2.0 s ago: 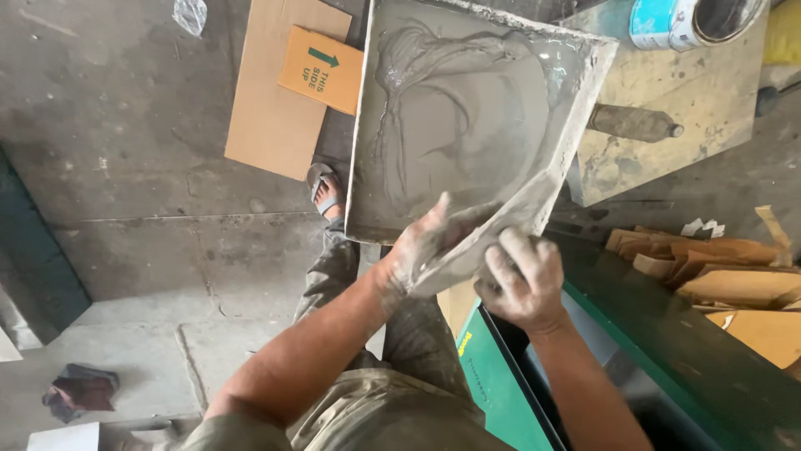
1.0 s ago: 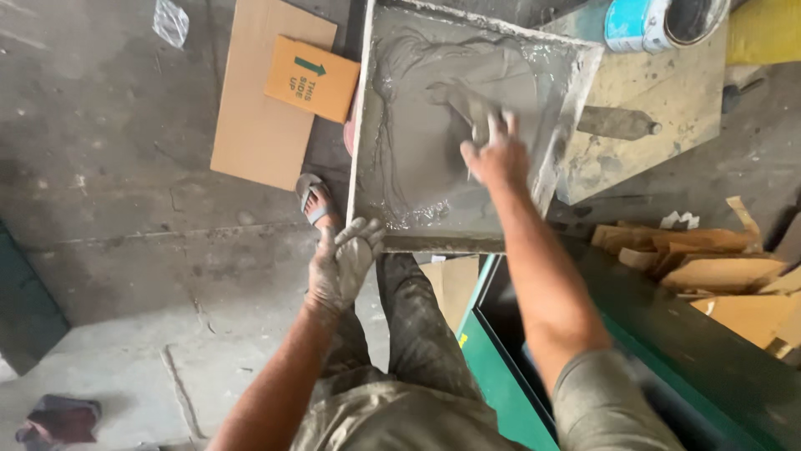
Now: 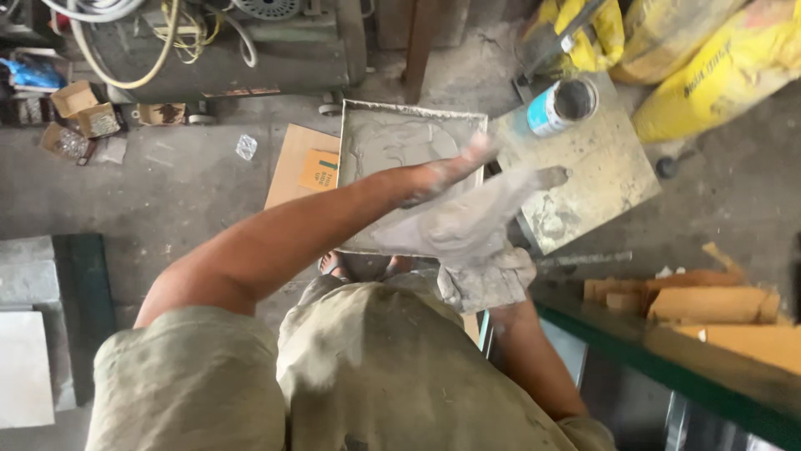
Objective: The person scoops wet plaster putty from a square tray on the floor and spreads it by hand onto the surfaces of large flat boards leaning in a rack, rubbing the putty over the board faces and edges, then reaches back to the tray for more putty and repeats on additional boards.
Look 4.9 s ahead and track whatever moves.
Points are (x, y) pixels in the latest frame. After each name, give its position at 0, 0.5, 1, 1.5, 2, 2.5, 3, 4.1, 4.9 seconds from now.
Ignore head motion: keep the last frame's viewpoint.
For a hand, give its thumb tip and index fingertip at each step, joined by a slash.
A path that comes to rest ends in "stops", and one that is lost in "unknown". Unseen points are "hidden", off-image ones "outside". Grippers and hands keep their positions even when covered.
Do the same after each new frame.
wide putty-covered scraper: (466, 232) (388, 256) outside outside outside outside outside outside outside
left hand: (473, 129)/(506, 144) (336, 134)/(435, 141) outside outside outside outside outside outside outside
right hand: (499, 252)/(463, 209) (429, 253)/(376, 243) outside outside outside outside outside outside outside

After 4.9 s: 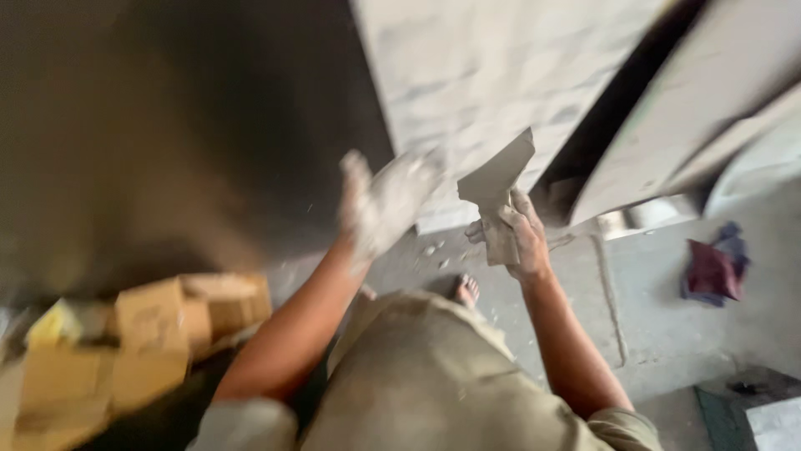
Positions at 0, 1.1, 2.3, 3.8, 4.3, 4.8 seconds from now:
wide putty-covered scraper: (496, 185) (595, 116) (471, 236) (362, 79) (440, 189) (541, 174)
left hand: (349, 162)/(430, 151) (295, 259)/(349, 261) (449, 206)/(468, 196) (317, 237)/(328, 219) (393, 185)/(452, 157) (493, 178)/(505, 138)
right hand: (506, 209)/(495, 180) (630, 124)/(597, 108) (485, 277)/(458, 235) (322, 91)/(376, 83) (480, 238)/(450, 202) (548, 223)/(530, 194)

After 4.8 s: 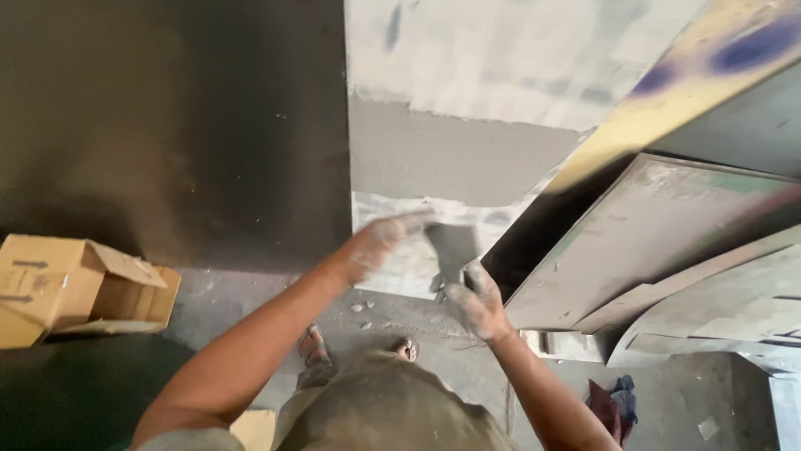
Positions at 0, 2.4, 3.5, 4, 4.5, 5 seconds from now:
wide putty-covered scraper: (454, 248) (557, 225) (388, 193) (514, 208) (572, 192) (399, 53)
right hand: (447, 292)/(441, 262) (553, 254)/(543, 230) (409, 228)/(399, 213) (526, 250)/(517, 230) (563, 244)/(562, 210) (433, 103)/(403, 79)

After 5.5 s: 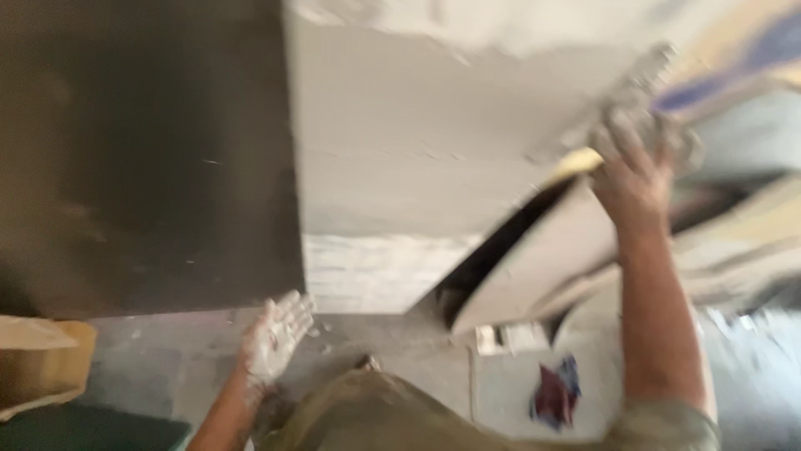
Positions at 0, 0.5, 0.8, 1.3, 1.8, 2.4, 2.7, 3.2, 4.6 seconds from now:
wide putty-covered scraper: (616, 113) (502, 246) (369, 327) (331, 193) (485, 197) (560, 170) (391, 66) (524, 37) (321, 123)
left hand: (270, 301)/(301, 293) (448, 228)/(437, 197) (362, 244)/(342, 210) (183, 359)/(183, 351) (314, 324)/(307, 320) (380, 319)/(375, 312) (347, 317)/(349, 311) (343, 303)/(343, 301) (270, 320)/(269, 311)
right hand: (606, 160)/(593, 141) (490, 294)/(496, 260) (397, 356)/(383, 336) (362, 231)/(354, 219) (496, 238)/(490, 221) (552, 232)/(552, 195) (436, 137)/(398, 102) (540, 91)/(520, 62) (362, 179)/(348, 157)

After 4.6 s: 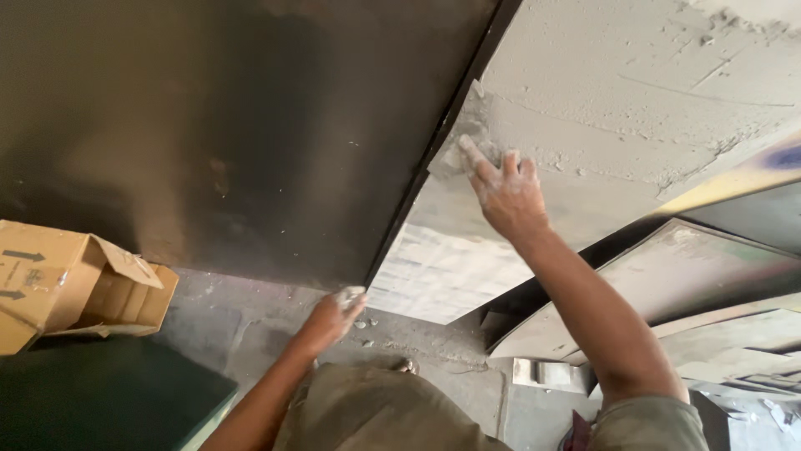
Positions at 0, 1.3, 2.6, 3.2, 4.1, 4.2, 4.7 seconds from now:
wide putty-covered scraper: (462, 135) (619, 74) (563, 296) (485, 324) (528, 82) (525, 56) (768, 157)
left hand: (366, 297)/(360, 290) (411, 268)/(411, 263) (508, 206)/(537, 199) (484, 219)/(508, 212) (336, 165)/(410, 172) (392, 195)/(456, 217) (382, 240)/(425, 251)
right hand: (487, 187)/(477, 167) (633, 141)/(615, 102) (568, 310)/(586, 278) (516, 355)/(492, 322) (545, 149)/(519, 115) (543, 127)/(528, 102) (758, 206)/(753, 190)

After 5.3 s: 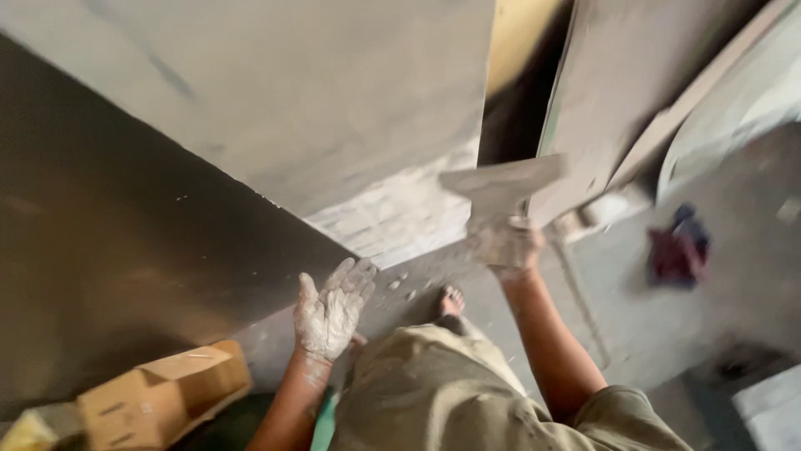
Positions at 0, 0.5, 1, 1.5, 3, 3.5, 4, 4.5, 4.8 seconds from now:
wide putty-covered scraper: (503, 194) (466, 164) (311, 229) (285, 244) outside outside (383, 325) (455, 219) (395, 220)
left hand: (302, 274)/(354, 260) (240, 324)/(292, 315) (223, 371)/(271, 354) (198, 364)/(246, 342) (252, 261)/(305, 241) (299, 242)/(348, 216) (344, 272)/(380, 254) (269, 338)/(287, 337) (287, 378)/(311, 378)
right hand: (514, 218)/(487, 209) (439, 173)/(461, 166) (293, 218)/(336, 215) (262, 248)/(304, 233) outside outside (412, 333)/(390, 319) (465, 227)/(448, 214) (381, 220)/(412, 207)

